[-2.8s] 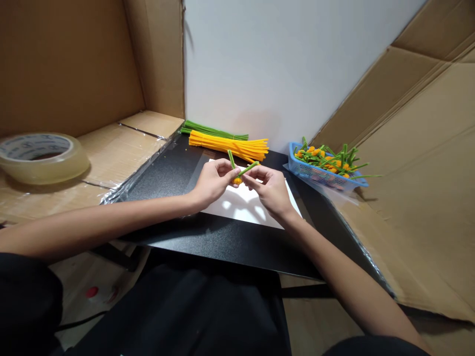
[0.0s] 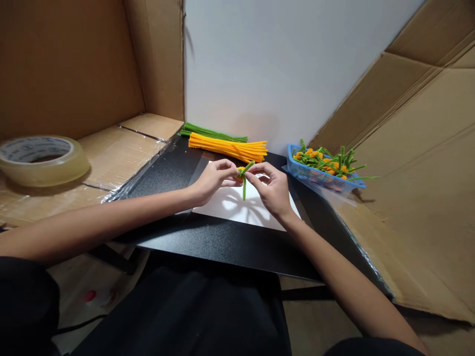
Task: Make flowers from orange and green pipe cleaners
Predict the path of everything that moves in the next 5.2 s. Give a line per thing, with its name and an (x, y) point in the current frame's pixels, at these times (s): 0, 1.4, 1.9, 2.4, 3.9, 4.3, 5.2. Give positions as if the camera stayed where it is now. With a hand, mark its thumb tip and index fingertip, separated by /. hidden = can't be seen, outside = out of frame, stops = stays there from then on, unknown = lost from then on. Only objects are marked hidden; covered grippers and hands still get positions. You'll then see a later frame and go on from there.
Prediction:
orange and green pipe cleaner flower: (243, 175) (247, 187) (248, 179) (247, 177) (247, 169) (244, 172) (246, 173)
left hand: (245, 170)/(236, 172) (239, 179)/(243, 183) (248, 179)/(243, 178) (248, 175)/(243, 175) (249, 177)/(243, 167) stops
right hand: (245, 172)/(247, 173) (241, 183)/(252, 191) (245, 174)/(247, 178) (249, 172)/(248, 175) (250, 172)/(250, 174) (245, 177)/(247, 177) (250, 170)/(250, 169)

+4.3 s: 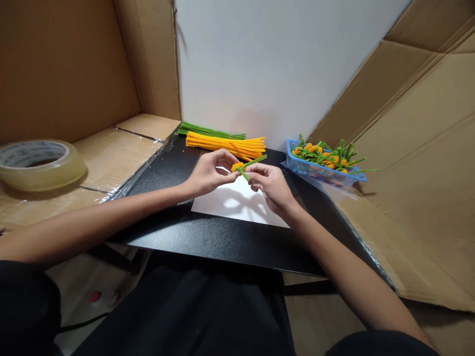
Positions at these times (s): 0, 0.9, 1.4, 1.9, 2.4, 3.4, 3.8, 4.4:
left hand: (242, 177)/(237, 166) (243, 175)/(238, 165) (243, 174)/(241, 164) (243, 178)/(233, 170) (243, 176)/(233, 168) (245, 184)/(241, 170) (243, 180)/(245, 169) (248, 176)/(250, 177)

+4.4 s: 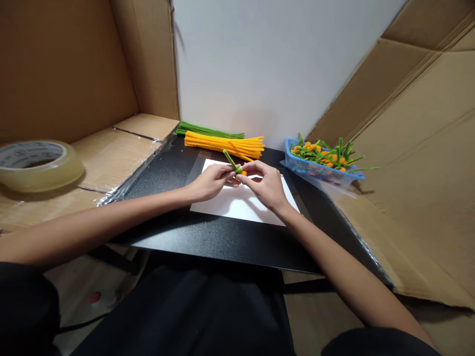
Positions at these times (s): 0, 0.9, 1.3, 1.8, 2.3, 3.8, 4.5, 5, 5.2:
orange and green pipe cleaner flower: (237, 169) (239, 167) (237, 169) (238, 183) (239, 172) (243, 167) (238, 172) (239, 171) (239, 183)
left hand: (246, 175)/(249, 176) (240, 173)/(239, 165) (238, 178)/(238, 172) (238, 180)/(242, 179) (244, 179)/(240, 171) (237, 182)/(242, 182) (238, 172)/(232, 175) (240, 176)/(236, 175) (235, 177)/(237, 183)
right hand: (237, 175)/(241, 172) (245, 173)/(241, 171) (246, 174)/(241, 177) (240, 184)/(247, 185) (240, 174)/(241, 179) (244, 168)/(244, 168) (235, 176)/(236, 173) stops

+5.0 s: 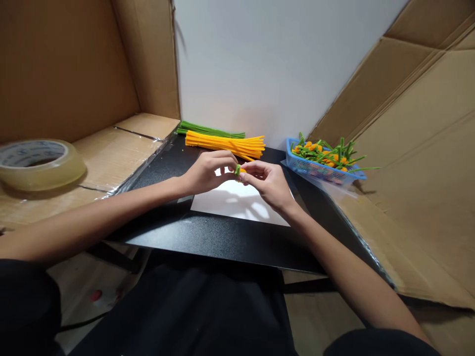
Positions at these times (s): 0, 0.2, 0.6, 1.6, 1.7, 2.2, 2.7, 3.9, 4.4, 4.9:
orange and green pipe cleaner flower: (239, 170) (239, 183) (237, 182) (245, 172) (245, 173) (243, 172) (243, 176) (238, 179) (237, 175) (237, 163)
left hand: (240, 175)/(236, 174) (235, 177)/(237, 182) (236, 180)/(231, 187) (245, 171)/(239, 166) (245, 169)/(238, 167) (244, 168)/(236, 167) (246, 173)/(243, 170) (245, 174)/(246, 173) (248, 168)/(241, 167) (244, 159)/(233, 163)

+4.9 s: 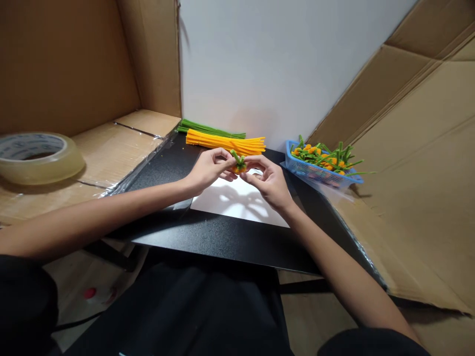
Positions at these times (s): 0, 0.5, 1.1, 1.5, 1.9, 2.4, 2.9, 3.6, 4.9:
orange and green pipe cleaner flower: (240, 163) (244, 171) (249, 166) (243, 167) (248, 173) (243, 168) (239, 170) (237, 185) (236, 173)
left hand: (247, 160)/(235, 163) (245, 168)/(242, 167) (247, 169)/(240, 169) (244, 166)/(236, 163) (246, 174)/(242, 168) (245, 174)/(241, 169) (240, 173)/(240, 169) (237, 187)/(238, 187) (237, 173)/(236, 164)
right hand: (240, 175)/(243, 164) (241, 173)/(245, 169) (244, 168)/(242, 166) (243, 175)/(244, 167) (244, 178)/(244, 174) (246, 168)/(241, 168) (242, 172)/(240, 170) (232, 179)/(237, 185) (246, 171)/(246, 169)

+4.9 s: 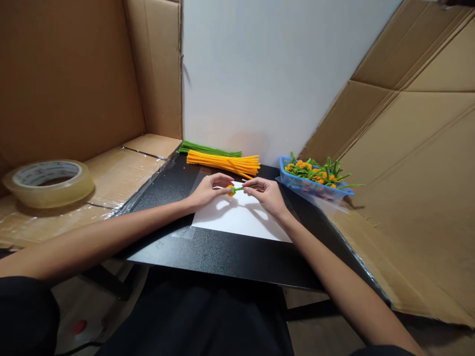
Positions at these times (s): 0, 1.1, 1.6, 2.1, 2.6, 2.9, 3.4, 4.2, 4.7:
left hand: (235, 191)/(234, 182) (236, 187)/(232, 185) (236, 191)/(233, 189) (233, 189)/(233, 189) (231, 191)/(232, 192) (232, 190)/(232, 190) (233, 191)/(234, 191) (233, 197)/(232, 195) (234, 199)/(231, 203)
right hand: (243, 189)/(243, 187) (233, 191)/(237, 193) (236, 189)/(236, 183) (236, 190)/(234, 181) (236, 191)/(233, 186) (236, 191)/(232, 184) (237, 190)/(233, 184) (236, 191)/(235, 188) (237, 188)/(234, 195)

